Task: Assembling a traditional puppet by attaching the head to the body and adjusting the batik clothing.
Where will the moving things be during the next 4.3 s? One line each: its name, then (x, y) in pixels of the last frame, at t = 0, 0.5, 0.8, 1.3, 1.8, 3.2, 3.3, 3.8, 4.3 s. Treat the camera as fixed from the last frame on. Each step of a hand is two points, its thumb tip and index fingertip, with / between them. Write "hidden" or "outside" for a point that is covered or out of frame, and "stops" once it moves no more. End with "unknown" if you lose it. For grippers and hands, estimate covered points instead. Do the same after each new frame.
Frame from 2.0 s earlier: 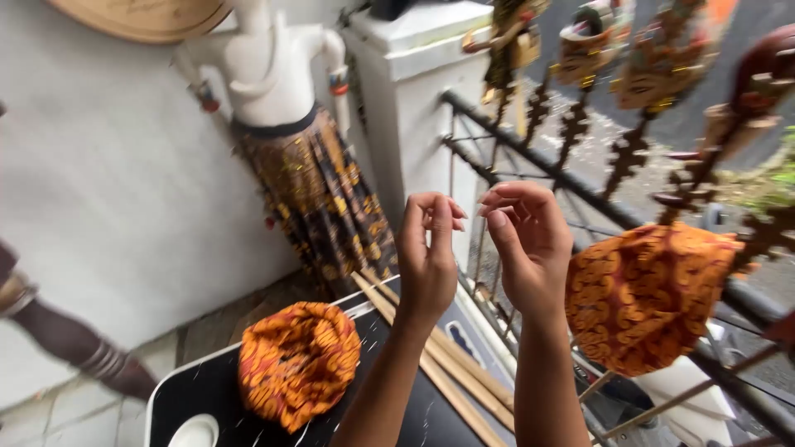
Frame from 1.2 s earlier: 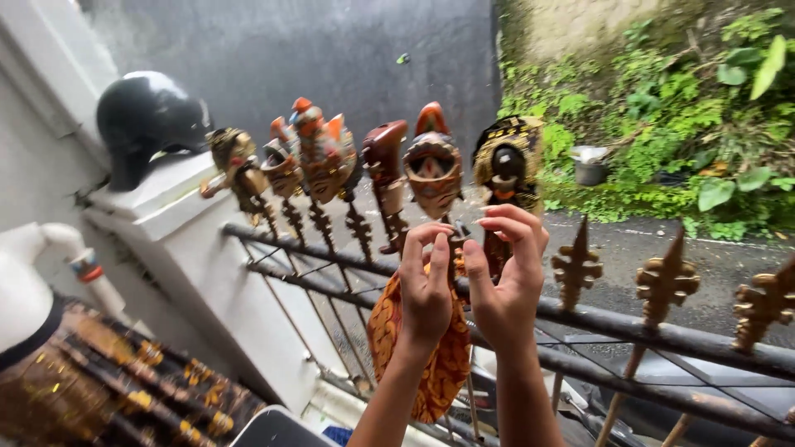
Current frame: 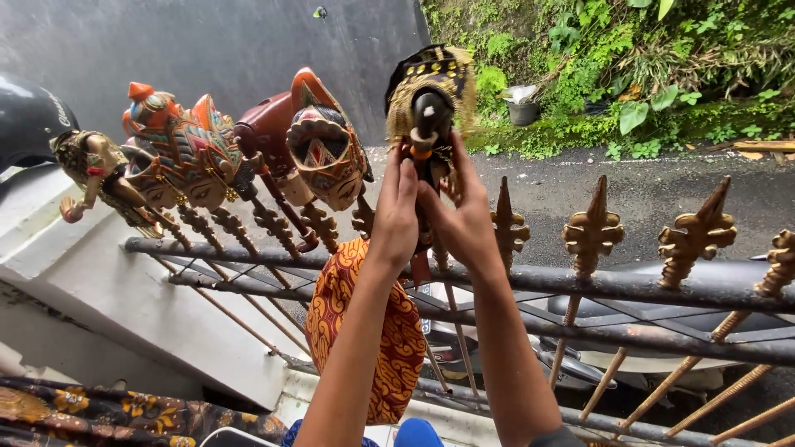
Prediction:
wooden puppet torso with black gold-fringed top: (429, 130) (406, 114) (312, 186) (72, 422) outside outside outside outside outside
left hand: (417, 175)/(405, 149) (384, 181)/(370, 135) (295, 271)/(296, 213) outside/(48, 444) outside outside outside outside outside
right hand: (410, 182)/(450, 129) (382, 203)/(428, 114) (293, 289)/(327, 192) outside/(102, 407) outside outside outside outside outside

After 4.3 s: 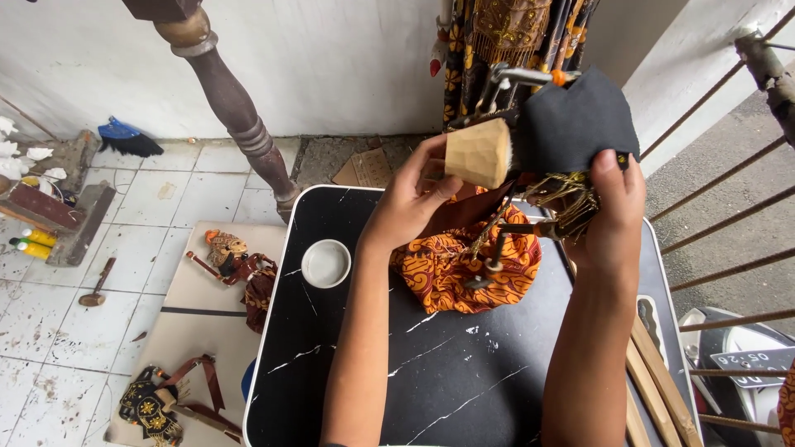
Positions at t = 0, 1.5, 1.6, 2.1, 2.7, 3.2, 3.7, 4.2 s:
wooden puppet torso with black gold-fringed top: (553, 137) (566, 134) (574, 134) (514, 150) (513, 146) (462, 180) (401, 182) (482, 215)
orange batik drawstring puppet skirt: (470, 261) (426, 209) (409, 185) (398, 160) (422, 168) (391, 177) (381, 154) (468, 191)
left hand: (466, 180)/(462, 138) (385, 174)/(378, 171) (367, 161)/(379, 149) (365, 141)/(378, 131) (414, 168)/(411, 124) (434, 209)/(408, 160) (432, 211)/(404, 156) (488, 256)/(498, 192)
right hand: (607, 157)/(596, 132) (614, 159)/(611, 129) (609, 165)/(633, 117) (535, 162)/(559, 122) (546, 146)/(546, 125) (500, 214)/(503, 229) (532, 271)/(531, 279) (511, 257)/(506, 233)

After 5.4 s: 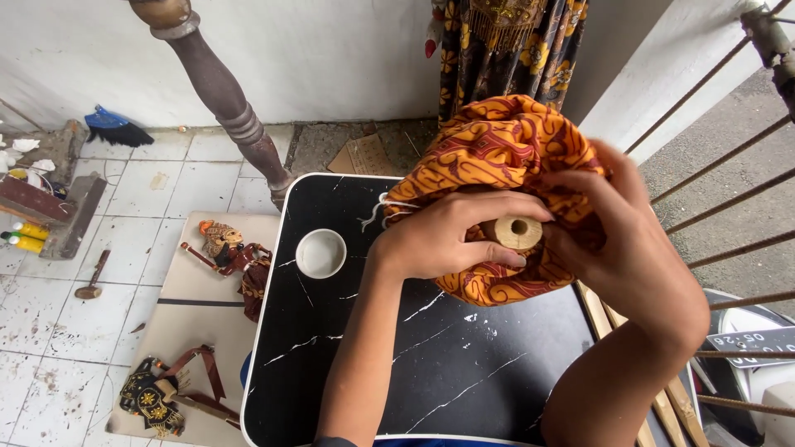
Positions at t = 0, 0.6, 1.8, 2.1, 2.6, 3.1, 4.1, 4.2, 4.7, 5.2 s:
wooden puppet torso with black gold-fringed top: (515, 232) (524, 214) (474, 227) (479, 225) (484, 225) (483, 225) (479, 240) stops
orange batik drawstring puppet skirt: (497, 192) (511, 196) (471, 212) (479, 212) (479, 212) (487, 214) (491, 236) stops
left hand: (517, 264)/(543, 215) (529, 243)/(538, 194) (474, 250)/(494, 204) (455, 190)/(462, 157) (451, 187)/(471, 172) (458, 205)/(467, 195) (472, 214)/(477, 202) (470, 215)/(478, 201) (481, 215)/(486, 188) (483, 211)/(487, 166)
right hand: (554, 239)/(555, 184) (559, 234)/(569, 183) (517, 250)/(524, 213) (515, 227)/(536, 221) (519, 221)/(488, 194) (517, 230)/(496, 197) (515, 229)/(500, 203) (514, 227)/(502, 205) (504, 221)/(499, 203) (514, 189)/(515, 177)

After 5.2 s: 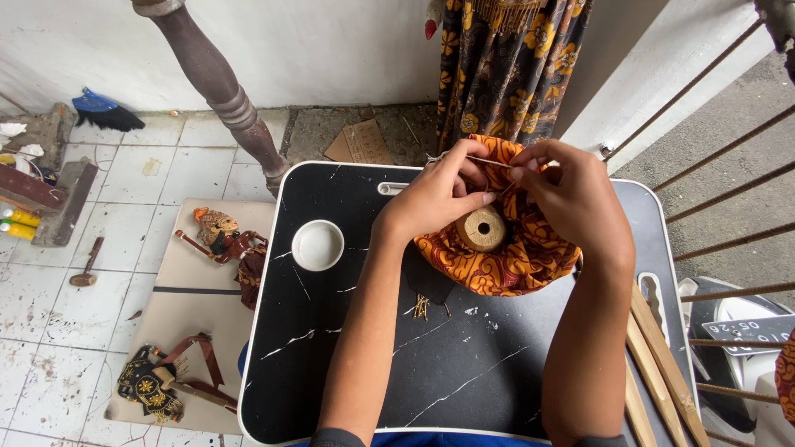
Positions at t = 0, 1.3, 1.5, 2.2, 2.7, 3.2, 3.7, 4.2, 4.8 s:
orange batik drawstring puppet skirt: (494, 223) (494, 217) (495, 222) (497, 225) (499, 219) (501, 211) (501, 209) (498, 220) (501, 220)
left hand: (484, 200)/(489, 153) (467, 198)/(470, 193) (459, 209)/(472, 198) (467, 259)/(468, 203) (457, 217)/(459, 189) (402, 137)/(389, 139) (450, 198)/(454, 172) (476, 172)/(458, 194) (475, 145)/(472, 170)
right hand: (517, 177)/(518, 164) (515, 209)/(505, 196) (516, 213)/(500, 198) (524, 242)/(510, 203) (527, 221)/(516, 190) (574, 150)/(590, 136) (556, 172)/(546, 144) (523, 210)/(516, 205) (533, 165)/(533, 192)

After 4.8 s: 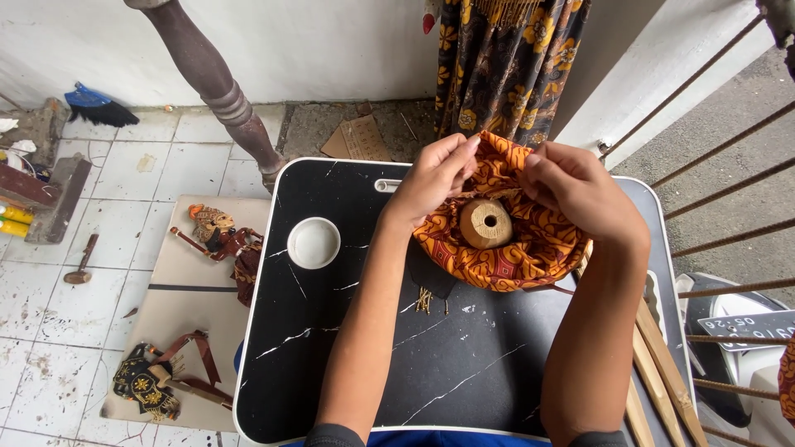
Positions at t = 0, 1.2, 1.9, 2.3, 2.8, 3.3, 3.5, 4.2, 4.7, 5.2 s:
wooden puppet torso with black gold-fringed top: (486, 223) (493, 217) (494, 217) (492, 220) (495, 221) (497, 221) (495, 221) (499, 223) (477, 204) (476, 201)
left hand: (474, 140)/(470, 166) (473, 196)/(471, 180) (469, 197)/(474, 197) (462, 202)/(471, 207) (451, 192)/(441, 203) (466, 151)/(476, 169) (459, 143)/(457, 163) (453, 135)/(447, 161) (421, 115)/(427, 138) (436, 117)/(437, 142)
right hand: (532, 160)/(531, 188) (557, 164)/(552, 136) (520, 200)/(505, 194) (522, 203)/(505, 202) (532, 192)/(523, 180) (533, 211)/(534, 203) (535, 199)/(539, 195) (538, 211)/(543, 205) (537, 207)/(532, 204) (538, 140)/(533, 167)

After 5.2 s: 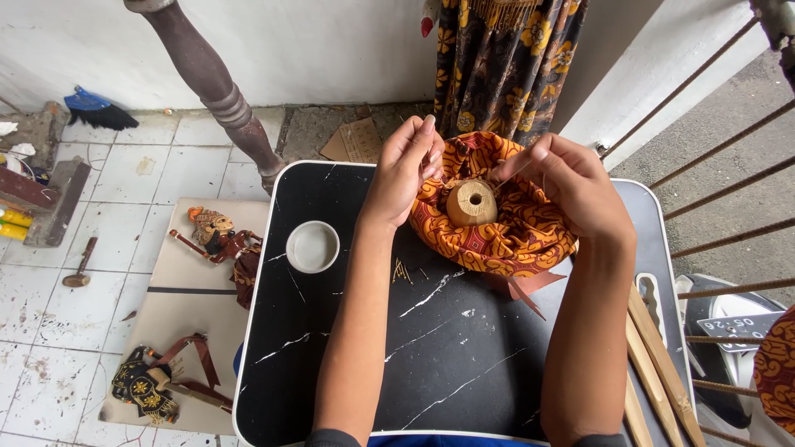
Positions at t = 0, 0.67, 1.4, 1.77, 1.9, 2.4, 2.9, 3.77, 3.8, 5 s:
wooden puppet torso with black gold-fringed top: (472, 204) (479, 210) (475, 207) (474, 212) (472, 223) (469, 221) (471, 220) (478, 217) stops
orange batik drawstring puppet skirt: (493, 209) (494, 218) (495, 211) (489, 214) (489, 222) (485, 223) (484, 221) (493, 219) stops
left hand: (431, 121)/(432, 145) (412, 138)/(407, 161) (438, 141)/(440, 164) (452, 149)/(450, 175) (446, 148)/(445, 173) (481, 160)/(478, 171) (444, 119)/(442, 124) (497, 170)/(499, 164) (498, 171)/(501, 166) (483, 170)/(478, 184)
right hand: (533, 142)/(528, 170) (516, 174)/(517, 194) (559, 144)/(550, 154) (526, 153)/(524, 177) (525, 156)/(524, 184) (506, 177)/(485, 175) (489, 172)/(483, 189) (531, 157)/(516, 169) (532, 157)/(517, 170) (521, 163)/(511, 184)

